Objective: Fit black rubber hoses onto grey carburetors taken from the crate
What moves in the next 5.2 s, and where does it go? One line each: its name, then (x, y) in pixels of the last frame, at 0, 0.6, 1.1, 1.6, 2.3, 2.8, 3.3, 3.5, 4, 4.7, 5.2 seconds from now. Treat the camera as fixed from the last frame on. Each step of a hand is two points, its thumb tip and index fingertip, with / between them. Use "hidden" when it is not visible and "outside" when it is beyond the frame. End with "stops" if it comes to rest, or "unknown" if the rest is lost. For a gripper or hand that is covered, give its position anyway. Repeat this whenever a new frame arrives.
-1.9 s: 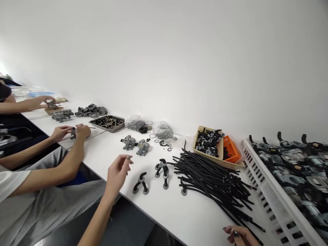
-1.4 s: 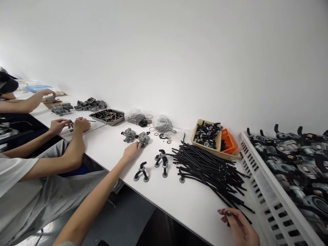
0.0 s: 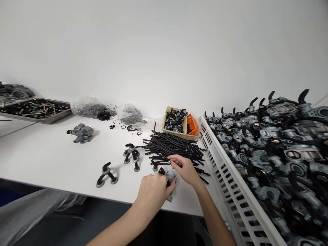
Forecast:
metal cap with curved black rubber hose: (155, 165) (173, 150) (185, 167) (188, 173) stops
left hand: (172, 178)/(164, 190) (163, 198)/(157, 167) (174, 191)/(166, 165) (178, 188)/(170, 164) stops
right hand: (172, 163)/(167, 160) (174, 148)/(175, 150) (183, 169)/(187, 158) (189, 175)/(192, 163) (184, 175)/(183, 171) (186, 176)/(182, 172) (185, 176)/(182, 173) (186, 175)/(183, 172) (185, 175)/(182, 172) (184, 175)/(181, 174) (184, 176)/(183, 175)

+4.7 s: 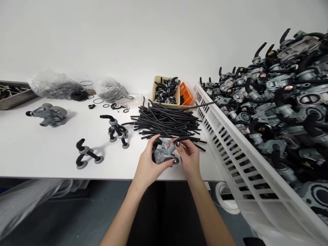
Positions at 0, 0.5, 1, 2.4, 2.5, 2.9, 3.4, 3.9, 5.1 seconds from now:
right hand: (176, 142)/(173, 142) (177, 143)/(175, 143) (174, 143)/(176, 144) (174, 144)/(174, 138) (174, 144)/(173, 139) (172, 145)/(175, 141) (169, 144)/(169, 139) (176, 143)/(171, 141) (175, 145)/(172, 142)

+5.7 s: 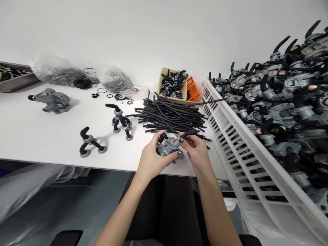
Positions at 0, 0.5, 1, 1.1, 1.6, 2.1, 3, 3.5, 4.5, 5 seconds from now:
right hand: (179, 138)/(179, 136) (182, 138)/(178, 134) (181, 138)/(176, 136) (180, 139)/(176, 135) (178, 138)/(177, 135) (175, 137)/(176, 135) (184, 140)/(179, 137) (183, 143)/(184, 141) (175, 138)/(175, 136) (184, 144)/(182, 138)

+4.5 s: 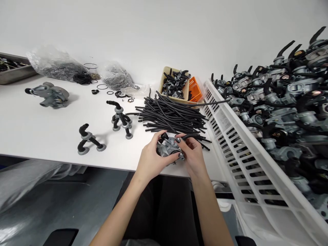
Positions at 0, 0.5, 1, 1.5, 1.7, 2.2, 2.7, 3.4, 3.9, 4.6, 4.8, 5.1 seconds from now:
metal cap with curved black rubber hose: (186, 137) (186, 139) (186, 137) (187, 138) (187, 140) (188, 141) (187, 141) (190, 140) (192, 142) (189, 141) (189, 142) (190, 144)
right hand: (177, 138)/(177, 137) (186, 144)/(183, 139) (184, 144)/(185, 142) (179, 140)/(178, 134) (178, 138)/(177, 132) (187, 143)/(184, 143) (187, 146)/(186, 145) (183, 144)/(182, 138) (183, 145)/(181, 143) (186, 148)/(187, 147) (184, 147)/(186, 144) (182, 146)/(182, 140)

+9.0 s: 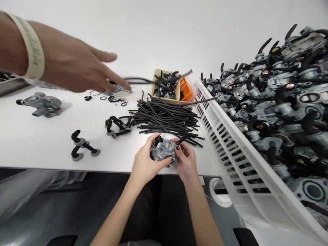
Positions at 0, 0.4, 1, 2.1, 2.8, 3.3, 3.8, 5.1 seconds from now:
right hand: (176, 145)/(173, 142) (176, 145)/(173, 141) (176, 144)/(173, 140) (176, 145)/(173, 141) (176, 145)/(173, 140) (176, 145)/(173, 140) (179, 143)/(179, 141) (189, 143)/(181, 139)

